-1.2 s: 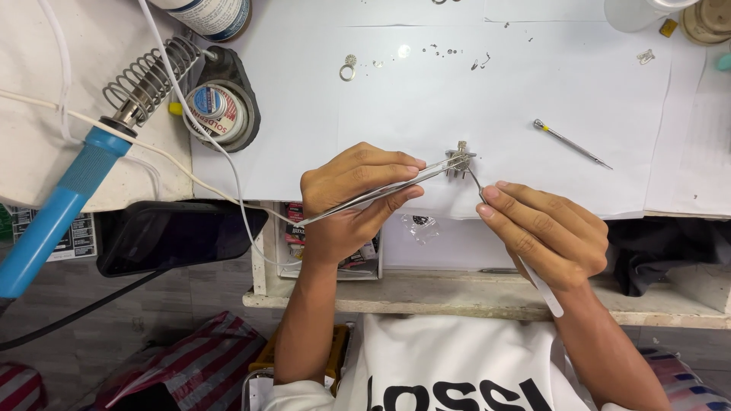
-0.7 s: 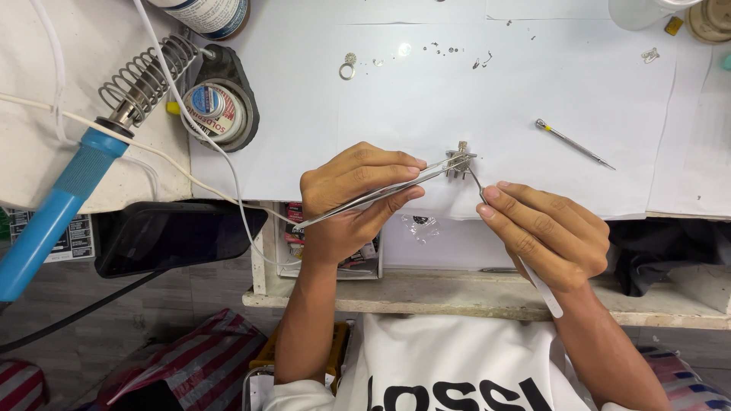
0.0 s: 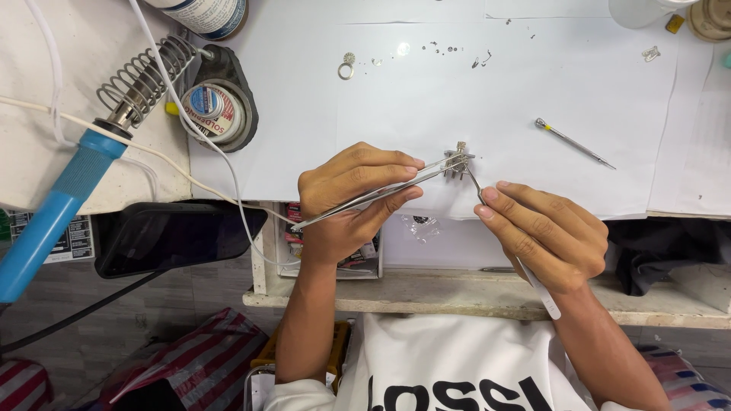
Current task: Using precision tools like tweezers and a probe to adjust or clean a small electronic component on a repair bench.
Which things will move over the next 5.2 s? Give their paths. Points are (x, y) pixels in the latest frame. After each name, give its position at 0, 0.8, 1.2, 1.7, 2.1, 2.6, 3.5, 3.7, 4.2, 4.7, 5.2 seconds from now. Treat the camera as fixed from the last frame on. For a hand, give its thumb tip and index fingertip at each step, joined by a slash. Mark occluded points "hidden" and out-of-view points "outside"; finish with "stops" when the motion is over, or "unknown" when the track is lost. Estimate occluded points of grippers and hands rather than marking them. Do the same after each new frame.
straight steel tweezers: (384, 192) (381, 196) (381, 197) (379, 195) (373, 194) (336, 259) (327, 140) stops
curved-tip steel tweezers: (511, 245) (506, 246) (506, 246) (512, 247) (517, 248) (637, 230) (610, 183) (602, 187) (580, 242) (559, 246) (555, 247)
left hand: (420, 189)/(416, 176) (419, 193)/(414, 182) (418, 193)/(413, 182) (417, 192)/(412, 182) (415, 189)/(407, 178) (365, 207)/(355, 191) (346, 146)/(367, 136) (463, 187)/(450, 131) (477, 182)/(453, 140) stops
right hand: (492, 195)/(481, 212) (490, 198)/(478, 214) (488, 201)/(478, 215) (482, 205)/(486, 216) (481, 206)/(493, 215) (607, 239)/(605, 215) (518, 170)/(539, 173) (514, 173)/(533, 178) (527, 193)/(517, 201) (530, 194)/(505, 207) (524, 187)/(501, 210)

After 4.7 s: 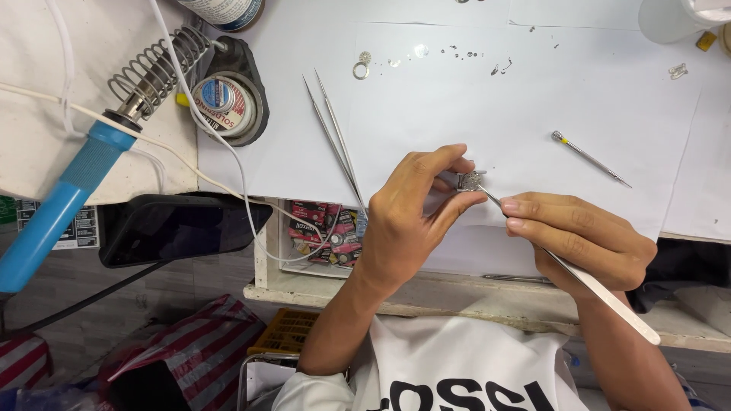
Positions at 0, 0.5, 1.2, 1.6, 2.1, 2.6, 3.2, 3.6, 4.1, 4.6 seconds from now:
curved-tip steel tweezers: (567, 265) (562, 265) (557, 267) (543, 271) (557, 271) (555, 270) (573, 262) (574, 262) (614, 251) (601, 240)
left hand: (483, 193)/(462, 153) (484, 192)/(463, 151) (485, 191)/(465, 153) (469, 188)/(472, 158) (469, 190)/(470, 158) (470, 191)/(470, 158) (472, 190)/(471, 160) (472, 190)/(471, 160) (472, 188)/(472, 184) (473, 186)/(470, 191)
right hand: (540, 209)/(514, 221) (535, 202)/(510, 224) (530, 206)/(506, 225) (537, 214)/(506, 230) (533, 211)/(514, 226) (534, 209)/(514, 226) (527, 201)/(523, 217) (527, 201)/(524, 220) (547, 199)/(561, 192) (539, 185)/(545, 189)

